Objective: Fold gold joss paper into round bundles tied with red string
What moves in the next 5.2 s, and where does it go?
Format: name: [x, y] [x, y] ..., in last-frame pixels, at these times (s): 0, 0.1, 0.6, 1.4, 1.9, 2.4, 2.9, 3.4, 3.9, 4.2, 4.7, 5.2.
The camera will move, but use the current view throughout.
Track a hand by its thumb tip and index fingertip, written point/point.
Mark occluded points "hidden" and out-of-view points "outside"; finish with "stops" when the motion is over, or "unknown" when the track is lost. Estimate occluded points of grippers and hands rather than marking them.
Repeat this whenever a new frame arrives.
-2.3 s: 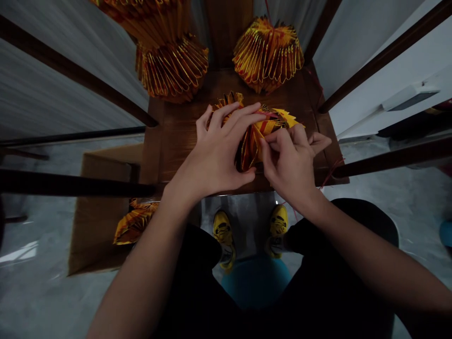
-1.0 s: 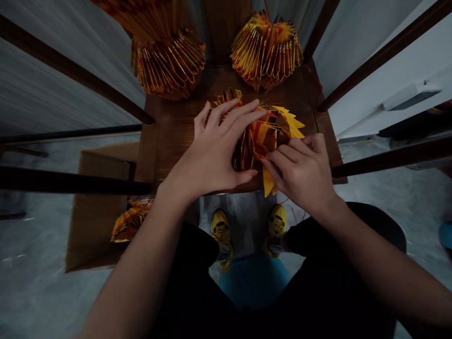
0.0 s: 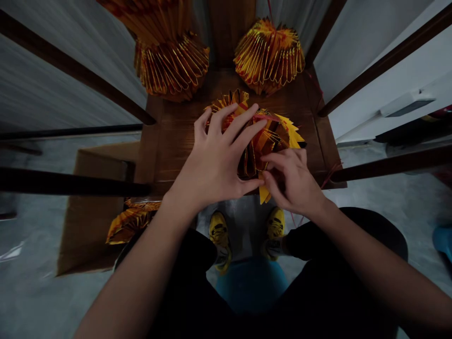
left hand: [268, 183]/[275, 125] [268, 179]/[275, 125] [266, 174]/[276, 126] [254, 175]/[271, 125] [249, 172]/[268, 126] [251, 169]/[266, 121] [251, 169]/[267, 119] [255, 172]/[273, 119] [255, 172]/[274, 122] [253, 172]/[275, 122] [256, 176]/[276, 121] [260, 177]/[276, 123]
right hand: [266, 173]/[260, 161] [268, 172]/[267, 151] [289, 177]/[275, 171] [283, 176]/[269, 169] [275, 152]/[276, 159] [259, 156]/[262, 166] [257, 158]/[257, 156] [268, 155]/[266, 164] [262, 150]/[259, 159] [261, 147]/[257, 158] [271, 182]/[257, 169] [263, 191]/[255, 185]

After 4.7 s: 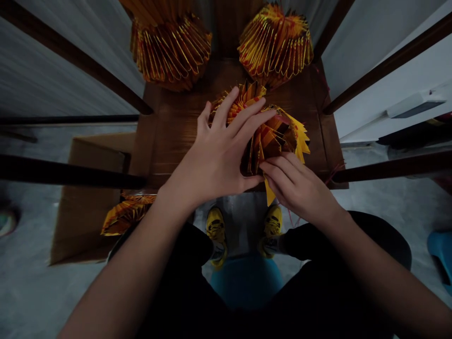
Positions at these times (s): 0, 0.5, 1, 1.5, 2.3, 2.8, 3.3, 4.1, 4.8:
left hand: [256, 173]/[280, 116] [259, 174]/[279, 117] [258, 170]/[276, 121] [255, 171]/[276, 119] [251, 170]/[274, 111] [255, 179]/[275, 111] [272, 178]/[281, 113] [258, 179]/[279, 115] [264, 181]/[281, 118]
right hand: [270, 180]/[257, 166] [262, 189]/[254, 182] [278, 184]/[271, 178] [274, 153]/[273, 162] [259, 145]/[260, 157] [269, 171]/[260, 162] [278, 187]/[275, 170] [285, 177]/[270, 173] [286, 176]/[269, 171]

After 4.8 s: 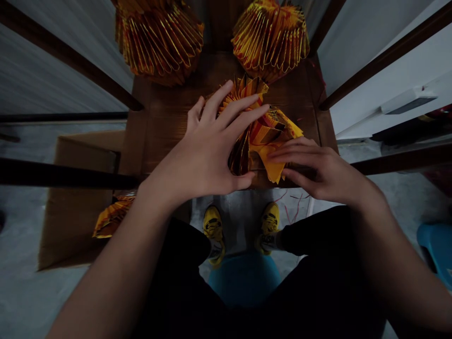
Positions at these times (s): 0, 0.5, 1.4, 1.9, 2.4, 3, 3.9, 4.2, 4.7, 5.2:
partly folded gold joss paper bundle with red string: [256, 126] [258, 126] [259, 126] [262, 124] [262, 125] [263, 126] [266, 126] stops
left hand: [260, 179]/[277, 112] [258, 178]/[277, 113] [259, 176]/[280, 114] [255, 175]/[277, 114] [261, 175]/[278, 114] [262, 177]/[282, 115] [258, 174]/[278, 103] [259, 173]/[283, 106] [258, 171]/[284, 107] [258, 168]/[285, 109]
right hand: [282, 172]/[265, 168] [280, 165]/[268, 164] [282, 176]/[265, 168] [284, 182]/[263, 175] [285, 164]/[273, 169] [267, 164]/[279, 167] [266, 133]/[264, 137] [268, 133]/[261, 136] [280, 139]/[276, 139] [273, 132]/[274, 137]

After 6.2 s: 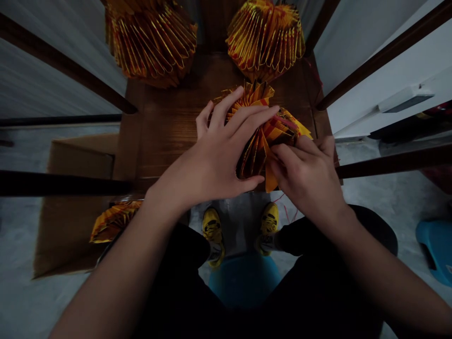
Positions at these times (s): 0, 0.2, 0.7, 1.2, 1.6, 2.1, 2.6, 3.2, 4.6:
left hand: [258, 175]/[280, 113] [260, 174]/[279, 113] [258, 176]/[284, 118] [256, 171]/[281, 114] [257, 171]/[283, 115] [264, 182]/[282, 113] [266, 176]/[281, 117] [254, 157]/[271, 114] [255, 160]/[278, 111]
right hand: [273, 157]/[273, 161] [274, 150]/[276, 162] [267, 152]/[267, 165] [265, 142]/[266, 155] [265, 141]/[265, 155] [295, 154]/[289, 142] [272, 175]/[267, 154] [296, 173]/[272, 166] [266, 150]/[261, 155]

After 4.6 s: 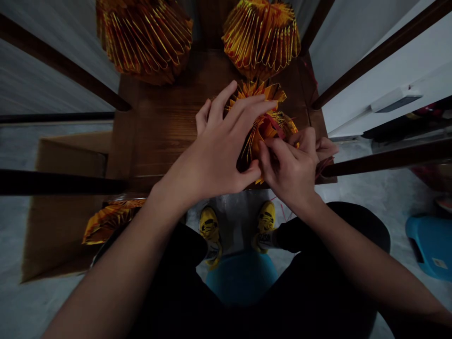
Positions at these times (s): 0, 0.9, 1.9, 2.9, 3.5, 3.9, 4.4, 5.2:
partly folded gold joss paper bundle with red string: [259, 125] [264, 124] [265, 123] [267, 125] stops
left hand: [252, 158]/[275, 109] [249, 159]/[279, 118] [250, 159]/[281, 118] [253, 159]/[285, 119] stops
right hand: [263, 148]/[258, 154] [280, 134]/[280, 151] [276, 130]/[275, 138] [278, 130]/[279, 142] [282, 131]/[280, 141] [281, 129]/[279, 140] [282, 128]/[282, 144] [281, 133]/[276, 136]

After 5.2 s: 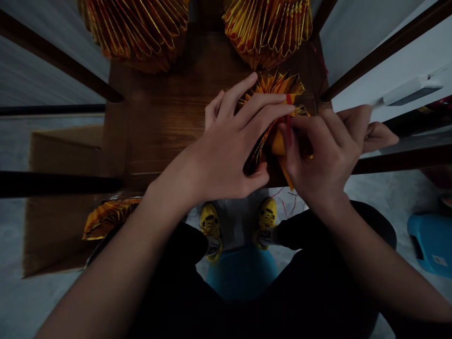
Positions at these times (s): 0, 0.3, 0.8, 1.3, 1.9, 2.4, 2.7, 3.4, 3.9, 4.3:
partly folded gold joss paper bundle with red string: [275, 118] [276, 120] [277, 118] [278, 120] [278, 123] [289, 124] [283, 120] [276, 116] [275, 115] [273, 114]
left hand: [257, 160]/[297, 114] [259, 160]/[295, 116] [258, 162]/[298, 115] [260, 163]/[301, 120] [278, 165]/[299, 115] [258, 142]/[280, 124] [252, 132]/[273, 128] [266, 118]/[265, 125] [262, 124]/[262, 129] [265, 125]/[268, 131]
right hand: [289, 128]/[283, 131] [288, 131]/[283, 130] [294, 127]/[290, 132] [293, 133]/[288, 138] [283, 162]/[279, 148] [289, 147]/[288, 148] [290, 145]/[277, 150] [288, 141]/[273, 141] [287, 131]/[278, 132] [284, 121]/[280, 129]

